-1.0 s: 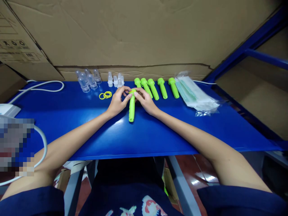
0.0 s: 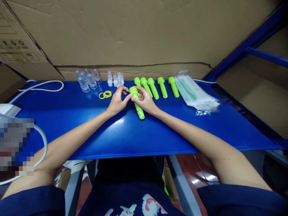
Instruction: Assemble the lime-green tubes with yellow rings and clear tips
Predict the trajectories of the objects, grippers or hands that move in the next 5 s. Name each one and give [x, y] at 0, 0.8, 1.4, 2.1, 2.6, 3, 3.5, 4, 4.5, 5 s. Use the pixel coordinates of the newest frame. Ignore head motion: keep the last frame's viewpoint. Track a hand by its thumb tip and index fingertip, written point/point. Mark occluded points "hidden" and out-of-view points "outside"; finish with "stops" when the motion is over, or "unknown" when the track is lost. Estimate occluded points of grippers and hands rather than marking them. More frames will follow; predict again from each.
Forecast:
left hand: [132, 95]/[129, 92] [130, 94]/[127, 90] [130, 94]/[127, 92] [131, 92]/[125, 91] [130, 91]/[126, 95] [130, 92]/[125, 90] [131, 92]/[123, 90] [131, 91]/[124, 88] stops

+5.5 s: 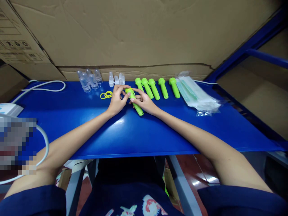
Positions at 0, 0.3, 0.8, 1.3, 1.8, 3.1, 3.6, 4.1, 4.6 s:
left hand: [131, 93]/[130, 88] [130, 93]/[130, 89] [130, 94]/[131, 92] [129, 94]/[129, 88] [130, 94]/[128, 90] [131, 93]/[127, 92] [105, 106]/[98, 96] [63, 114]/[51, 104] [108, 106]/[103, 94]

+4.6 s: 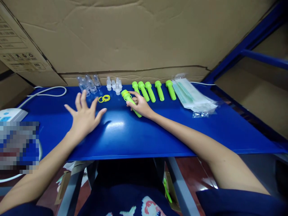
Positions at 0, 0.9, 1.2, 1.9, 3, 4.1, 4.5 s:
lime-green tube: [132, 104] [140, 95] [143, 91] [134, 100] [135, 104] stops
yellow ring: [125, 94] [135, 84] [140, 79] [134, 87] [134, 91] stops
left hand: [105, 109]/[100, 98] [123, 98]/[118, 86] [124, 99]/[121, 89] [133, 96]/[132, 88] [133, 96]/[133, 91] [132, 98]/[130, 90] [133, 99]/[128, 93]

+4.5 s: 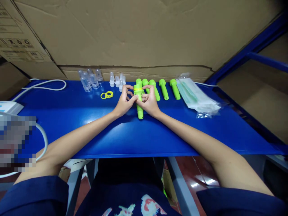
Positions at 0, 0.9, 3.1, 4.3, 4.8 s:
lime-green tube: [140, 102] [139, 102] [141, 102] [174, 90] [173, 90]
left hand: [138, 96]/[133, 90] [139, 94]/[132, 91] [137, 94]/[135, 91] [131, 92]/[133, 91] [113, 93]/[110, 90]
right hand: [132, 99]/[142, 91] [132, 99]/[141, 89] [132, 98]/[137, 90] [169, 83]/[171, 80] [157, 88]/[162, 83]

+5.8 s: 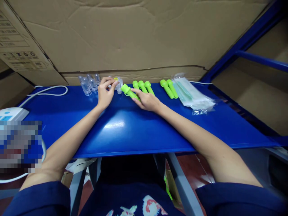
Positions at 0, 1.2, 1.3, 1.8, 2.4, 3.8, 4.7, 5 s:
lime-green tube: [132, 94] [133, 95] [133, 95] [133, 95] [130, 98] [134, 101] [136, 105] [136, 103]
yellow ring: [116, 79] [115, 86] [116, 86] [120, 89] [121, 92] [126, 90] [127, 93] [127, 92]
left hand: [118, 80]/[118, 83] [113, 81]/[118, 83] [114, 81]/[119, 84] [119, 83]/[123, 85] [122, 84]/[124, 89] [130, 92]/[132, 84] [133, 95]/[135, 90] [134, 96]/[134, 87]
right hand: [133, 99]/[129, 89] [135, 99]/[131, 90] [135, 99]/[131, 91] [134, 100]/[130, 92] [131, 104]/[129, 95] [131, 103]/[129, 87] [132, 104]/[126, 90] [132, 103]/[127, 90]

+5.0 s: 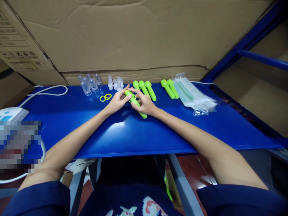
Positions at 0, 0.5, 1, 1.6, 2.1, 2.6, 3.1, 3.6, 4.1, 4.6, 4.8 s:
left hand: [134, 96]/[135, 87] [134, 97]/[131, 82] [133, 98]/[133, 86] [131, 97]/[132, 86] [132, 98]/[128, 84] [132, 96]/[131, 92] [131, 96]/[128, 90] [131, 96]/[129, 86] [131, 96]/[131, 90] stops

